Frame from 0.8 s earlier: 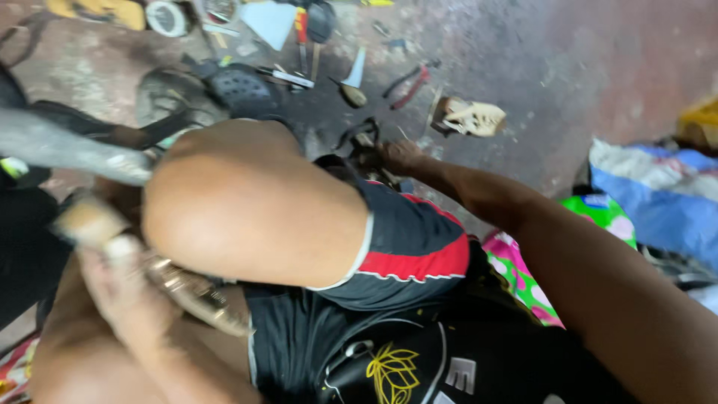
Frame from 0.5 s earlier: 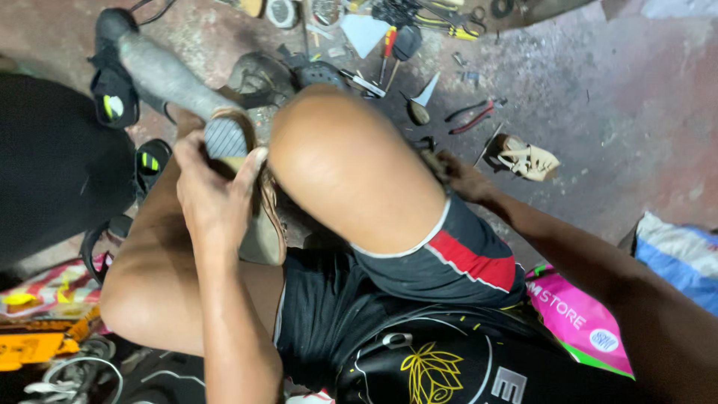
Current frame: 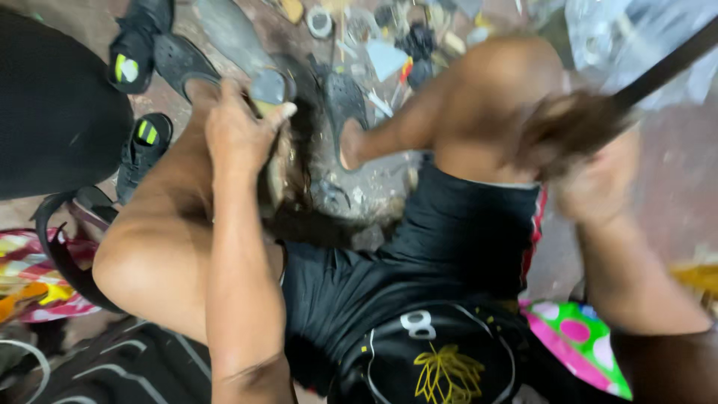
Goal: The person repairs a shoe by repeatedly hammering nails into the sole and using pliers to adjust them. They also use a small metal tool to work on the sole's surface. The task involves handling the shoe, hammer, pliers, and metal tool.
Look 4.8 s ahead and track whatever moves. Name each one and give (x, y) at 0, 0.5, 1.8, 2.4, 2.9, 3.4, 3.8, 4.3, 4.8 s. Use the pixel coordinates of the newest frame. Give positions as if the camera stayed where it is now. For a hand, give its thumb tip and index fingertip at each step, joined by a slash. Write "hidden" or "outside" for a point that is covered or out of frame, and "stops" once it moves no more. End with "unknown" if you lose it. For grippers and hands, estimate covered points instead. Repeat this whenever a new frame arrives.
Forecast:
tan block-heeled sandal: (275, 140) (280, 143) (288, 135) (285, 181) (242, 134) (279, 139) (287, 112) (296, 115) (324, 155)
hammer: (600, 114) (377, 143) (462, 103) (432, 173) (421, 200) hidden hidden hidden hidden
small white glue bottle: (477, 36) (477, 36) (477, 36) (477, 36) (477, 36) (477, 36) (477, 37) outside (503, 60)
left hand: (294, 113)/(246, 91) (296, 109)/(253, 88) (311, 100)/(266, 68) (254, 117)/(298, 123) (242, 102)/(261, 95) (274, 101)/(262, 83) (260, 87)/(285, 88) (332, 144)/(293, 96) (366, 179)/(326, 133)
right hand: (546, 156)/(539, 134) (366, 158)/(376, 144) (435, 116)/(443, 111) (457, 184)/(463, 169) (450, 178)/(449, 166) (481, 82)/(482, 69) (480, 47)/(480, 45) (494, 19)/(494, 16) (527, 123)/(531, 88)

